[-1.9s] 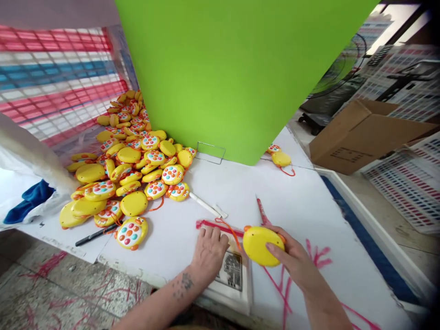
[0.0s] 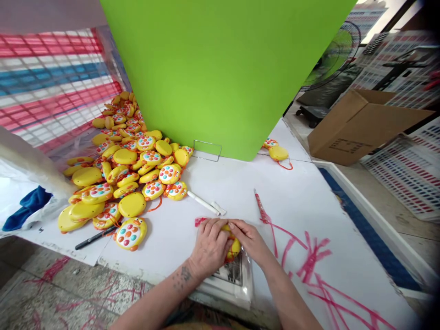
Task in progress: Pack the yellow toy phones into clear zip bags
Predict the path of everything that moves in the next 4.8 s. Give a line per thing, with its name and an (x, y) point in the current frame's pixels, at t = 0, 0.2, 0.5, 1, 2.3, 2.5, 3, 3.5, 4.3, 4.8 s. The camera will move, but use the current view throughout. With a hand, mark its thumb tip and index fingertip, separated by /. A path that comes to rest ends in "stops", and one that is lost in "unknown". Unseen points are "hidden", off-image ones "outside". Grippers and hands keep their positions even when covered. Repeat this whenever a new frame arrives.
yellow toy phone: (230, 243) (231, 241) (230, 241) (224, 260) (225, 265) (229, 265) (226, 260) stops
clear zip bag: (229, 266) (228, 264) (228, 262) (223, 258) stops
pink peel-off strip: hidden hidden hidden (226, 226) (231, 226) (231, 226) (285, 234) (274, 242) hidden hidden
left hand: (229, 239)/(231, 235) (227, 238)/(229, 235) (227, 237)/(228, 237) (219, 237)/(218, 227) (221, 239)/(228, 235) (222, 238)/(229, 229) (214, 232)/(216, 231) (213, 230)/(215, 232) (212, 232)/(215, 232) (209, 238)/(209, 243)
right hand: (231, 224)/(224, 221) (245, 219)/(240, 214) (240, 229)/(235, 219) (237, 225)/(235, 210) (223, 225)/(214, 212) (235, 221)/(238, 208) (311, 235)/(320, 234) (293, 232)/(295, 220) (243, 237)/(239, 235) (256, 239)/(250, 243)

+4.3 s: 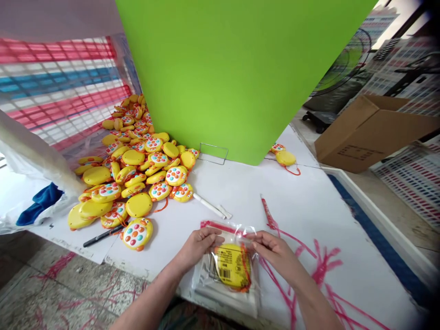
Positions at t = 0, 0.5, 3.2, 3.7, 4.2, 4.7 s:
yellow toy phone: (137, 233) (137, 233) (204, 206) (269, 262) (239, 244) (238, 253)
left hand: (219, 235)/(222, 235) (216, 240)/(216, 246) (238, 248)/(236, 237) (239, 248)/(240, 241) (238, 247)/(239, 243) (235, 238)/(236, 240)
right hand: (251, 242)/(246, 240) (264, 244)/(258, 248) (205, 216)/(201, 200) (270, 261)/(257, 244) (237, 227)/(228, 223) (249, 230)/(241, 218)

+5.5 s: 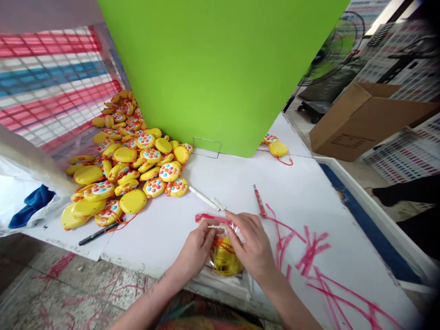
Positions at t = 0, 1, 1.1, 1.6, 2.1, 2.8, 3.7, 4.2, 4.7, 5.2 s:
yellow toy phone: (226, 256) (225, 255) (226, 256) (219, 256) (217, 253) (221, 260) (367, 200) hidden hidden hidden
clear zip bag: (224, 252) (224, 251) (224, 252) (218, 253) (216, 249) (218, 261) (374, 200) hidden hidden hidden
yellow toy phone: (177, 187) (177, 187) (177, 187) (177, 187) (177, 187) (177, 187) (177, 187) (174, 190) (182, 191) (233, 212)
yellow toy phone: (170, 171) (170, 171) (170, 171) (170, 171) (170, 171) (170, 171) (170, 171) (170, 171) (173, 180) (198, 189)
pink peel-off strip: (221, 226) (272, 222) (274, 220) hidden hidden hidden hidden hidden hidden hidden
left hand: (215, 230)/(220, 227) (215, 232)/(214, 230) (215, 234)/(215, 235) (204, 227)/(209, 223) (198, 224)/(203, 219) (194, 235)/(195, 243) (205, 231)/(210, 222) (219, 241)/(226, 228) (216, 240)/(219, 238) (218, 240)/(222, 235)
right hand: (231, 226)/(225, 212) (278, 234)/(271, 225) (279, 223)/(269, 223) (244, 232)/(235, 225) (238, 228)/(229, 217) (248, 239)/(240, 242) (274, 227)/(266, 215) (175, 198)/(173, 186) (178, 198)/(180, 183) (238, 198)/(233, 200)

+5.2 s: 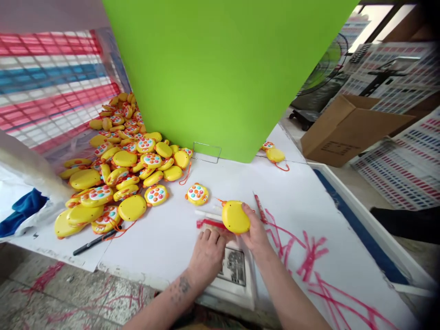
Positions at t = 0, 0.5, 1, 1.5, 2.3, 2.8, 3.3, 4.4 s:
yellow toy phone: (236, 217) (236, 240) (235, 242) (247, 234) (249, 234) (245, 227) (256, 219) (235, 247)
left hand: (221, 247)/(225, 241) (228, 249)/(224, 227) (222, 248)/(221, 226) (232, 238)/(232, 224) (223, 230)/(230, 229) (228, 240)/(227, 237) (229, 237)/(229, 236) (235, 240)/(234, 238)
right hand: (241, 204)/(236, 206) (243, 244)/(249, 245) (237, 250)/(232, 229) (247, 242)/(241, 232) (249, 245)/(248, 226) (246, 232)/(247, 217) (257, 224)/(263, 209) (233, 225)/(223, 224)

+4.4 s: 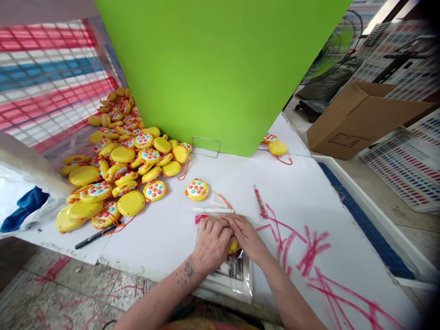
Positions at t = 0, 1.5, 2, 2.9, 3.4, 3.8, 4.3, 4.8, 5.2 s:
yellow toy phone: (232, 242) (225, 264) (224, 258) (228, 269) (230, 260) stops
pink peel-off strip: hidden (233, 227) (225, 221) (263, 242) (286, 255) (293, 261) (264, 262) (288, 265) hidden
left hand: (233, 235)/(232, 233) (232, 238)/(231, 238) (213, 226)/(209, 214) (223, 241)/(229, 239) (214, 232)/(216, 230) (216, 231)/(216, 234) (214, 230)/(214, 235) (214, 230)/(214, 235) (214, 233)/(217, 230)
right hand: (231, 220)/(222, 219) (244, 226)/(243, 209) (247, 229)/(245, 214) (232, 229)/(225, 220) (299, 243)/(297, 236) (301, 227)/(286, 222) (261, 242)/(254, 240) (282, 230)/(280, 236) (235, 232)/(228, 233)

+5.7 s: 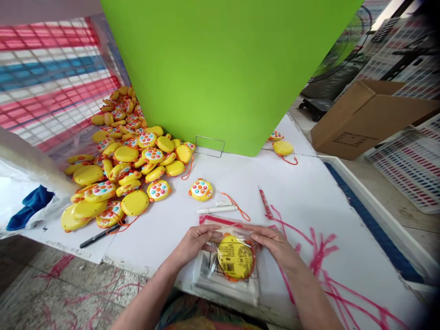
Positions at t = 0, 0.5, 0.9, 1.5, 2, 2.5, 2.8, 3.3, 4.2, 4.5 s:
yellow toy phone: (235, 257) (236, 258) (235, 258) (386, 192) hidden hidden hidden hidden hidden hidden
clear zip bag: (231, 258) (232, 260) (232, 260) (390, 196) hidden hidden hidden hidden hidden hidden
yellow toy phone: (159, 190) (159, 190) (159, 190) (159, 190) (159, 189) (186, 199) (188, 200) (238, 226) (228, 222) (227, 232)
yellow toy phone: (135, 203) (135, 203) (135, 203) (135, 203) (131, 204) (152, 202) stops
left hand: (216, 233)/(222, 229) (214, 236)/(214, 244) (219, 231)/(213, 243) (217, 234)/(217, 243) (163, 198)/(157, 188) (185, 208)/(184, 196) (183, 209)/(182, 199) (223, 234)/(227, 229) (223, 226)/(221, 218) (232, 247)/(216, 208)
right hand: (250, 235)/(242, 228) (254, 238)/(248, 241) (250, 238)/(244, 239) (333, 221)/(339, 212) (229, 236)/(220, 235) (231, 236)/(220, 236) (227, 237)/(227, 216) (240, 230)/(240, 223) (243, 228)/(242, 211) (239, 230)/(234, 217)

